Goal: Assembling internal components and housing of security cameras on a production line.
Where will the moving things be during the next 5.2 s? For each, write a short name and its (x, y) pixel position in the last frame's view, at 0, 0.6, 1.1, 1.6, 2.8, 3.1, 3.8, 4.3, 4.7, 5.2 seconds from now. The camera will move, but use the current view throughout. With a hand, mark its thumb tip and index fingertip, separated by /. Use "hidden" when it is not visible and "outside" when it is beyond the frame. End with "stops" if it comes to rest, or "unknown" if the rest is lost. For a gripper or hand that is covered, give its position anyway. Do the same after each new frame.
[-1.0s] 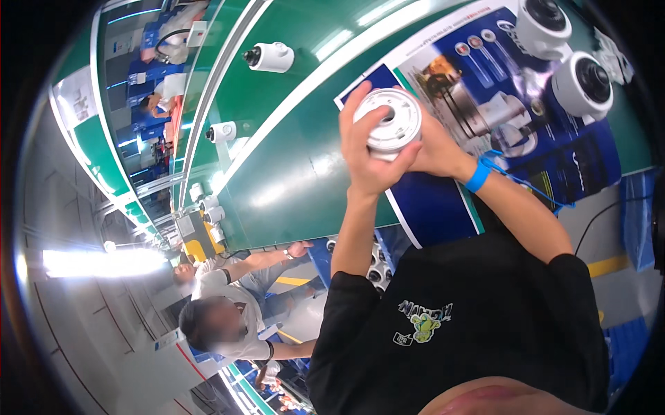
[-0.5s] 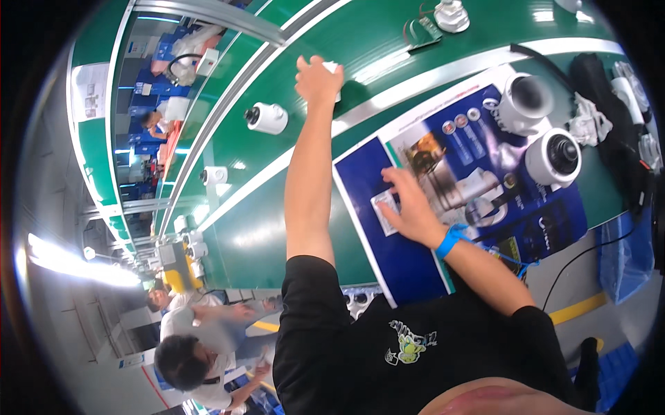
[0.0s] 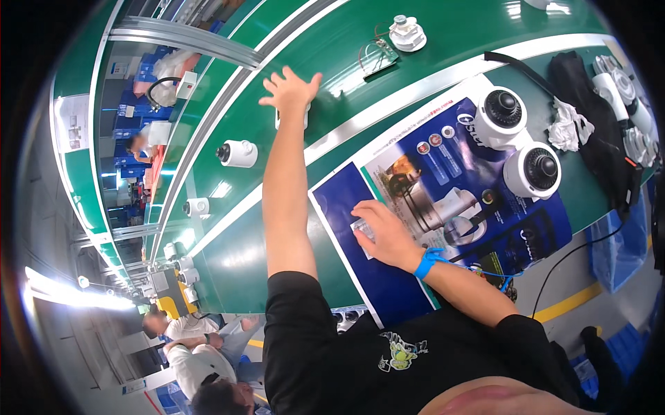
white open-backed camera housing: (502, 116) (502, 116) (502, 116) (508, 112) (343, 158) (349, 150) (356, 183) (379, 184) (377, 190) (385, 206)
white plastic camera mount: (407, 34) (393, 42) (431, 175) (444, 191) stops
green circuit board with wires: (378, 59) (378, 59) (396, 125) (413, 144) (413, 144) (412, 155) (409, 199) (379, 222) (388, 221) (388, 241)
left hand: (319, 78)/(286, 69) (399, 44)/(384, 24) (438, 178)/(451, 154) (505, 153)/(512, 102) (349, 183)/(306, 167) (354, 184)/(319, 166) (369, 227)/(333, 171) (385, 214)/(345, 175) (376, 228)/(348, 183) (375, 239)/(358, 196)
right hand: (357, 234)/(355, 216) (357, 234)/(352, 220) (357, 258)/(352, 253) (361, 247)/(359, 241) (399, 91)/(383, 83) (416, 105)/(407, 101) (427, 209)/(419, 201) (403, 231)/(387, 213) (419, 218)/(400, 207) (412, 264)/(389, 254)

